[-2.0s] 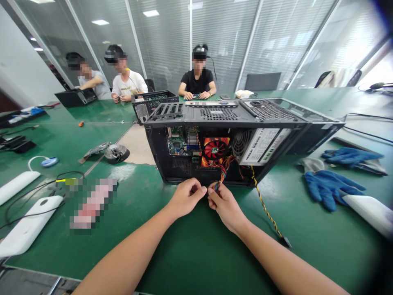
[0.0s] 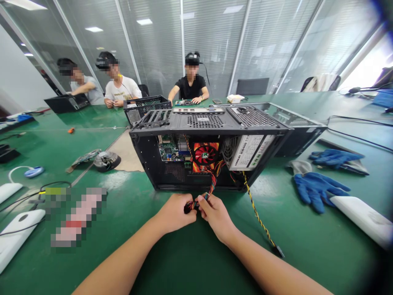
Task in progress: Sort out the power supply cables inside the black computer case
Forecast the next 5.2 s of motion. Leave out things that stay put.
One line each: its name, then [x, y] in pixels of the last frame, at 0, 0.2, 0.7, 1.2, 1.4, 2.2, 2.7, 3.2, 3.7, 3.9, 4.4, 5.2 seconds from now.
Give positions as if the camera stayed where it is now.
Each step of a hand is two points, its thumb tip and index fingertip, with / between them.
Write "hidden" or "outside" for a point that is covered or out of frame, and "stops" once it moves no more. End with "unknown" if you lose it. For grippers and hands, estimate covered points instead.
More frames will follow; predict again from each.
multicolored power cable bundle with black connector: [206, 196] [206, 196] [207, 193] [203, 191] [202, 190] [208, 183] [211, 182] [212, 181] stops
left hand: [194, 211]/[191, 212] [192, 210]/[190, 210] [197, 205]/[191, 213] [192, 199]/[186, 206] [191, 199]/[185, 205] [189, 206]/[186, 211] [191, 199]/[186, 199] [189, 200]/[192, 197] [189, 198]/[186, 207] [189, 198]/[184, 206] [189, 202]/[186, 203] [189, 196]/[184, 198]
right hand: [198, 195]/[199, 205] [199, 195]/[200, 205] [200, 194]/[200, 201] [199, 197]/[204, 203] [201, 201]/[202, 194] [193, 203]/[194, 205] [191, 201]/[196, 203] [192, 202]/[193, 199] [193, 200]/[193, 198] [194, 201]/[194, 197] [193, 201]/[199, 203] [195, 198]/[196, 199]

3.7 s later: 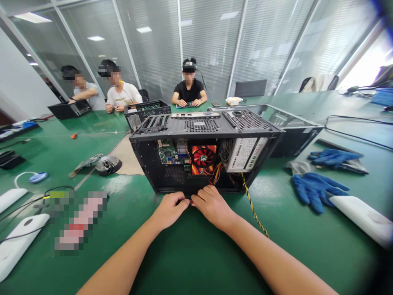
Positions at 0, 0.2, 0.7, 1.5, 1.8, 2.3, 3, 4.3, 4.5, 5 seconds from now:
left hand: [188, 200]/[185, 209] [188, 200]/[184, 208] [188, 204]/[185, 205] [188, 199]/[183, 200] [188, 195]/[185, 203] [187, 197]/[182, 202] stops
right hand: [193, 203]/[192, 200] [193, 203]/[193, 199] [192, 204]/[199, 205] [194, 200]/[196, 201] [195, 199]/[194, 198] [196, 201]/[192, 197] [195, 198]/[193, 195] [197, 197]/[193, 196] [197, 197]/[193, 194] [194, 199]/[193, 198]

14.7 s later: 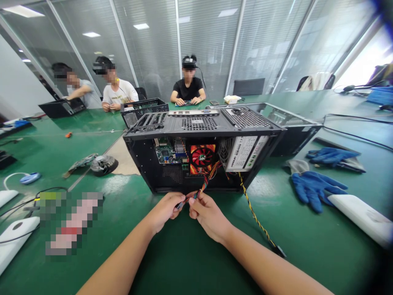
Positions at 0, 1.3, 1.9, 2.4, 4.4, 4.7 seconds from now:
left hand: [186, 197]/[182, 205] [189, 201]/[186, 209] [190, 206]/[185, 210] stops
right hand: [190, 198]/[188, 198] [193, 196]/[192, 202] [194, 197]/[197, 206] [194, 198]/[197, 207] unknown

